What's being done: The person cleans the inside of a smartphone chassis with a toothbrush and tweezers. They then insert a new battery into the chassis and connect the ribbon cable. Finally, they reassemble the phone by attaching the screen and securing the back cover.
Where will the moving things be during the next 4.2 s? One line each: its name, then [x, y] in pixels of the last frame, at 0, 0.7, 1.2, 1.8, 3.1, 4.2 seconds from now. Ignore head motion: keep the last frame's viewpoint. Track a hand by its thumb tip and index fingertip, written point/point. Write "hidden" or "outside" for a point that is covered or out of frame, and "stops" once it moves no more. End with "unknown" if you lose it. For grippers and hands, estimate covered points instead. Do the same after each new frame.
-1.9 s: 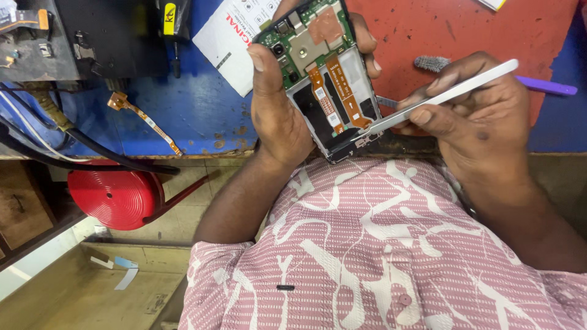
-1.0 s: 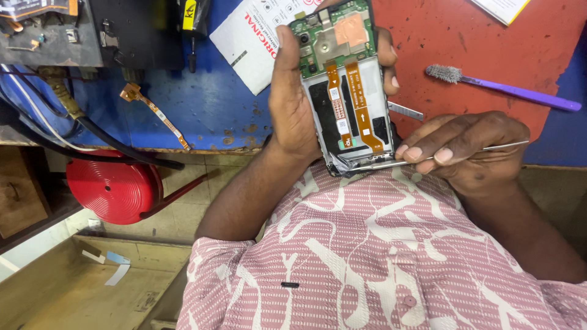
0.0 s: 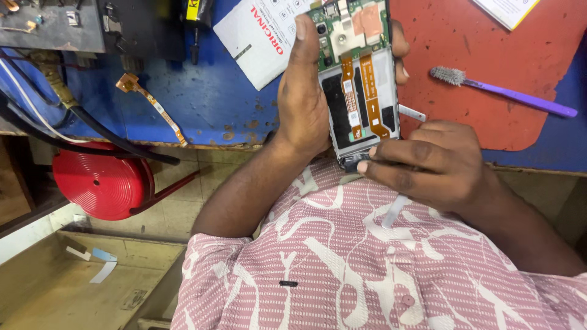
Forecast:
opened smartphone chassis: [356, 81] [377, 88] [387, 93] [391, 96] [383, 75] [383, 77]
metal tweezers: [400, 202] [466, 116] [516, 52] stops
left hand: [292, 25]/[384, 41] [328, 55]/[390, 3] [349, 53]/[407, 11] [356, 60]/[407, 11] [343, 81]/[376, 11] [346, 71]/[385, 7]
right hand: [372, 177]/[372, 169] [456, 79]/[488, 60] [434, 91]/[440, 80] [399, 99]/[409, 72] [381, 98]/[415, 74] [377, 100]/[391, 74]

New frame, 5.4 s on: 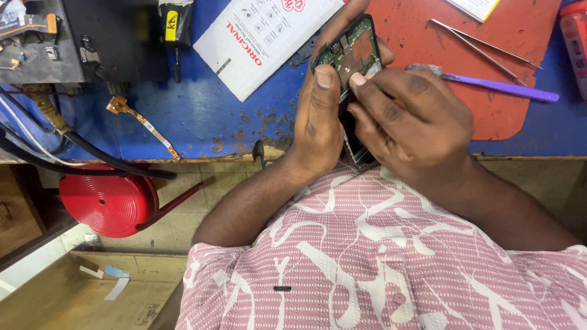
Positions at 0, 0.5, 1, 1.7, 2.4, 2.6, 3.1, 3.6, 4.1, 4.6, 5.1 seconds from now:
opened smartphone chassis: [353, 82] [352, 98] [345, 90] [350, 90] [386, 62] [383, 62] [382, 62] [375, 67] [373, 67] [376, 63] [377, 64]
left hand: [323, 79]/[351, 18] [277, 48]/[333, 14] [278, 53]/[364, 54] [288, 65]/[367, 37] [376, 108]/[367, 72] [374, 103]/[370, 66] [370, 89]/[371, 79] [361, 78]/[371, 72] [361, 70]/[370, 66] [372, 83]/[369, 60] [373, 79]/[372, 59]
right hand: [352, 103]/[358, 79] [394, 95]/[378, 67] [356, 146]/[353, 127] [352, 140]/[352, 131] [383, 111]/[386, 101] [379, 112]/[383, 102] [377, 113]/[377, 95] [367, 120]/[369, 103] [366, 122]/[368, 106] [374, 113]/[376, 92] [374, 117]/[377, 95]

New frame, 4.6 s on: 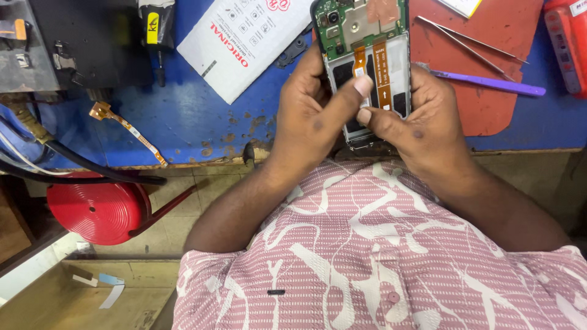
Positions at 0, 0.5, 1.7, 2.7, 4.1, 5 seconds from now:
opened smartphone chassis: [365, 60] [367, 62] [315, 69] [293, 58] [254, 22] [254, 22]
metal tweezers: [470, 44] [470, 44] [470, 44] [470, 44] [480, 41] [509, 21]
silver phone battery with yellow edges: [461, 6] [461, 6] hidden [433, 73] [321, 107] [382, 120]
left hand: [361, 82]/[358, 58] [362, 77]/[361, 57] [305, 72]/[305, 51] [291, 59]/[284, 37] [326, 111]/[324, 101] [374, 120]/[376, 92]
right hand: [364, 111]/[366, 90] [365, 115]/[368, 93] outside [425, 88]/[444, 56] [495, 58]/[501, 53] [526, 33]/[536, 29]

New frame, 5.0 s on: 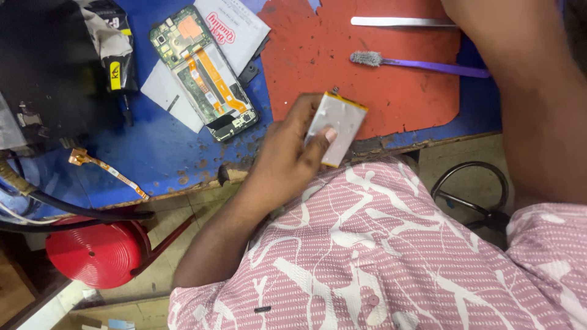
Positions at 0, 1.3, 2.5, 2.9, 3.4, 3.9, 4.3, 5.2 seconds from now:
silver phone battery with yellow edges: [337, 128] [384, 106] [387, 80] [379, 97] [386, 94] [383, 94] [383, 98] [383, 100]
purple metal screwdriver: hidden [429, 98] [372, 99] [417, 73] [381, 124] [379, 126] [417, 117] [424, 92]
left hand: [329, 130]/[327, 104] [371, 140]/[364, 90] [370, 137]/[354, 80] [369, 138]/[352, 78] [367, 138]/[358, 75] [362, 137]/[354, 73] stops
right hand: [462, 23]/[469, 18] [398, 112]/[405, 103] [373, 100]/[380, 89] [392, 89]/[398, 79] [377, 118]/[382, 111] [363, 128]/[368, 115] [386, 129]/[391, 120] [385, 106]/[391, 99]

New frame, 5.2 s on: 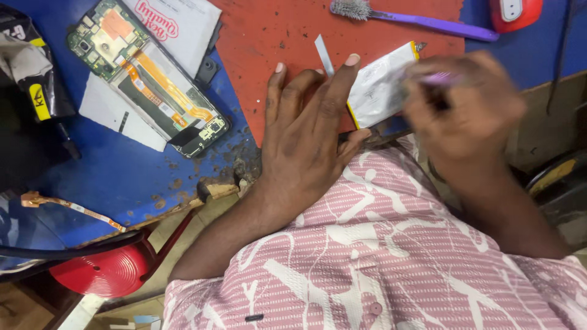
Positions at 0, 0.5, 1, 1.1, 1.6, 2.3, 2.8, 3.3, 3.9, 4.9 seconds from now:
opened smartphone chassis: [148, 77] [148, 77] [148, 77] [148, 77] [148, 77] [148, 77] [148, 77] [148, 77] [148, 77] [191, 82]
silver phone battery with yellow edges: [382, 85] [379, 71] [382, 90] [386, 87] [384, 101] [360, 83] [334, 118] [272, 86] [257, 91] [278, 96]
purple metal screwdriver: [435, 80] [376, 88] [416, 115] [399, 127] [430, 45] [461, 31] stops
left hand: [363, 132]/[339, 66] [363, 133]/[341, 67] [363, 134]/[345, 66] [364, 134]/[349, 68] [372, 140]/[369, 94] [344, 115]/[341, 102] [329, 133]/[327, 114] [281, 105]/[281, 91] [283, 120]/[286, 113] [151, 52]/[125, 37]
right hand: [385, 92]/[392, 84] [370, 84]/[380, 75] [389, 112]/[398, 105] [396, 114]/[403, 110] [462, 77]/[465, 58] [374, 110]/[376, 94] [357, 127]/[353, 110] [290, 135]/[291, 85] [285, 137]/[266, 92] [302, 125]/[282, 75]

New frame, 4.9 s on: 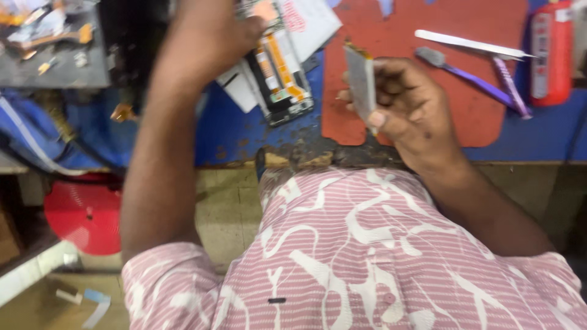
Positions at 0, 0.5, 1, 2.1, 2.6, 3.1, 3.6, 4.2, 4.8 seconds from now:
opened smartphone chassis: [273, 60] [268, 58] [320, 72] [331, 77] [331, 82] [341, 93] [326, 76] [345, 78] [347, 92]
silver phone battery with yellow edges: [360, 87] [433, 73] [344, 97] [348, 84] [352, 97] [358, 124] [343, 91] hidden hidden
left hand: [258, 23]/[243, 4] [236, 32]/[208, 0] [289, 56]/[264, 44] [300, 90]/[287, 36] [342, 88]/[339, 41] [352, 101]/[360, 56] [334, 78]/[326, 28] [360, 95]/[323, 36] [364, 113]/[332, 56]
right hand: [373, 115]/[367, 74] [421, 122]/[455, 37] [338, 120]/[382, 75] [348, 122]/[358, 73] [344, 143]/[362, 90] [367, 101]/[352, 75] [349, 145]/[367, 94] [359, 126]/[375, 107] [385, 116]/[390, 110]

